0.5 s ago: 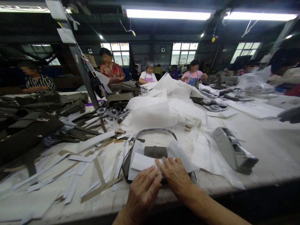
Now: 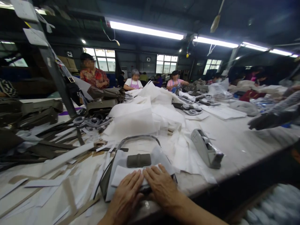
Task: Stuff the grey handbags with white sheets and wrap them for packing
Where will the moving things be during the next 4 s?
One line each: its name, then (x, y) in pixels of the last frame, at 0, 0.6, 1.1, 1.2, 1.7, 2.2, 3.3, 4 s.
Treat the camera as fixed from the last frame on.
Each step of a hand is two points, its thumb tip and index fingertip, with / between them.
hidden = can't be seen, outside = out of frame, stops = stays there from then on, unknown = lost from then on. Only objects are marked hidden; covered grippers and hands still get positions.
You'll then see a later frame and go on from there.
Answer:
folded white foam sheet: (136, 177) (133, 176) (137, 174) (137, 176) (140, 171) (138, 175) (138, 174) (137, 171)
white foam roll: hidden hidden hidden hidden (159, 192) (169, 184) hidden hidden
left hand: (140, 190)/(144, 176) (141, 189)/(144, 176) (137, 187)/(146, 175) (135, 188)/(146, 174) (137, 180)/(146, 176) (138, 183)/(147, 172) (145, 184)/(148, 172) (140, 182)/(148, 170)
right hand: (146, 198)/(143, 172) (257, 197)/(252, 195) unknown

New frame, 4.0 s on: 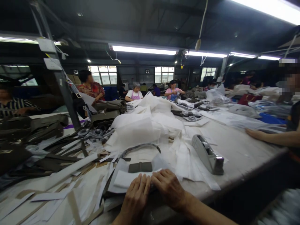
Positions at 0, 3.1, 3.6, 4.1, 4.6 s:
grey handbag: (140, 176) (138, 175) (136, 179) (134, 180) (135, 177)
folded white foam sheet: (139, 179) (135, 180) (135, 184) (133, 183) (136, 183)
translucent white wrapping strip: hidden (181, 161) (157, 166) (151, 182) (147, 165)
right hand: (154, 183)/(152, 183) (182, 159)/(188, 167) (152, 183)/(154, 185) (149, 193)/(141, 174) (141, 149)/(137, 144)

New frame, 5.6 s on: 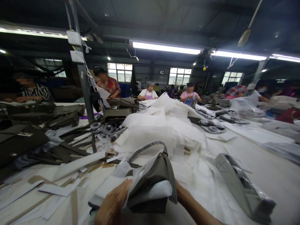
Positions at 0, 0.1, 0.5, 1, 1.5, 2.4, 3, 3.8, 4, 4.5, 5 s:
grey handbag: (143, 182) (143, 179) (147, 195) (149, 197) (148, 196) (151, 197) (150, 199) (150, 199) (151, 199) stops
folded white foam sheet: (117, 185) (116, 185) (146, 201) (149, 203) (147, 202) (149, 202) (149, 205) stops
white foam roll: (157, 191) (157, 184) outside outside hidden hidden hidden outside outside outside outside
translucent white wrapping strip: (143, 172) (143, 168) (162, 202) (164, 215) (163, 200) (174, 205) (180, 218) (177, 217) outside outside (177, 221)
left hand: (120, 205)/(128, 184) (121, 204)/(129, 182) (154, 221)/(166, 205) (156, 223)/(166, 204) (153, 220)/(159, 202) outside/(168, 212) outside/(177, 215) (161, 221)/(173, 210) (161, 222)/(176, 211) outside/(178, 219) outside/(179, 216)

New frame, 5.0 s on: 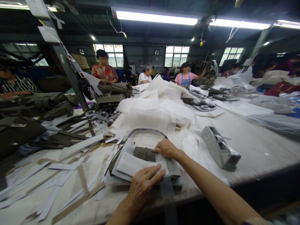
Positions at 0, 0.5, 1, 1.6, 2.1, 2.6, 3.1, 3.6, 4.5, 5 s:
translucent white wrapping strip: (164, 175) (166, 180) (166, 182) (165, 185) (166, 190) (168, 196) (169, 202) (167, 183) (165, 170) (172, 167)
left hand: (155, 179)/(165, 171) (155, 179)/(166, 173) (155, 181)/(166, 174) (157, 182)/(166, 175) (157, 182)/(165, 175) (159, 185)/(165, 176) (162, 183)/(165, 178) (161, 183)/(166, 179) (157, 187)/(165, 177) (166, 190)/(168, 178)
right hand: (154, 149)/(156, 151) (163, 143)/(163, 147) (177, 211)/(167, 205) (185, 212)/(172, 204) (181, 212)/(171, 211) (176, 206)/(168, 209) (178, 219)/(167, 220) (175, 195)/(166, 196) (162, 167)/(162, 168) (171, 152)/(172, 151)

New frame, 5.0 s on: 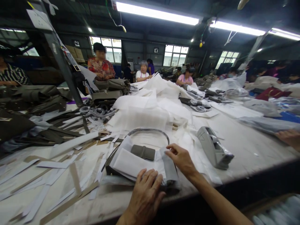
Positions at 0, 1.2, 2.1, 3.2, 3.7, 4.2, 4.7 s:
grey handbag: (142, 163) (142, 161) (141, 163) (139, 164) (153, 169) stops
folded white foam sheet: (139, 167) (138, 166) (139, 165) (137, 166) (152, 173) stops
translucent white wrapping strip: (169, 166) (169, 164) (166, 167) hidden (177, 168) (180, 168) (180, 168)
left hand: (163, 188)/(165, 177) (159, 185)/(164, 176) (160, 186)/(163, 175) (126, 162)/(129, 159) (133, 185)/(140, 176) (130, 190)/(139, 179) (134, 193)/(138, 177)
right hand: (169, 151)/(169, 150) (233, 169)/(237, 176) (158, 158)/(155, 151) (146, 172)/(143, 158) (145, 185)/(139, 171) (145, 188)/(137, 175) (148, 185)/(138, 177)

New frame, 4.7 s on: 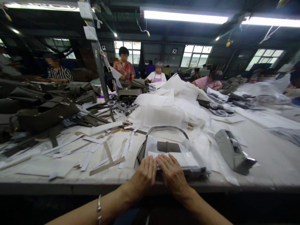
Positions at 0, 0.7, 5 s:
thin white wrapping sheet: hidden (212, 152) (208, 130)
left hand: (153, 171)/(156, 161) (146, 160)/(153, 156) unknown
right hand: (164, 168)/(156, 160) (156, 164)/(153, 155) (216, 118)/(226, 118)

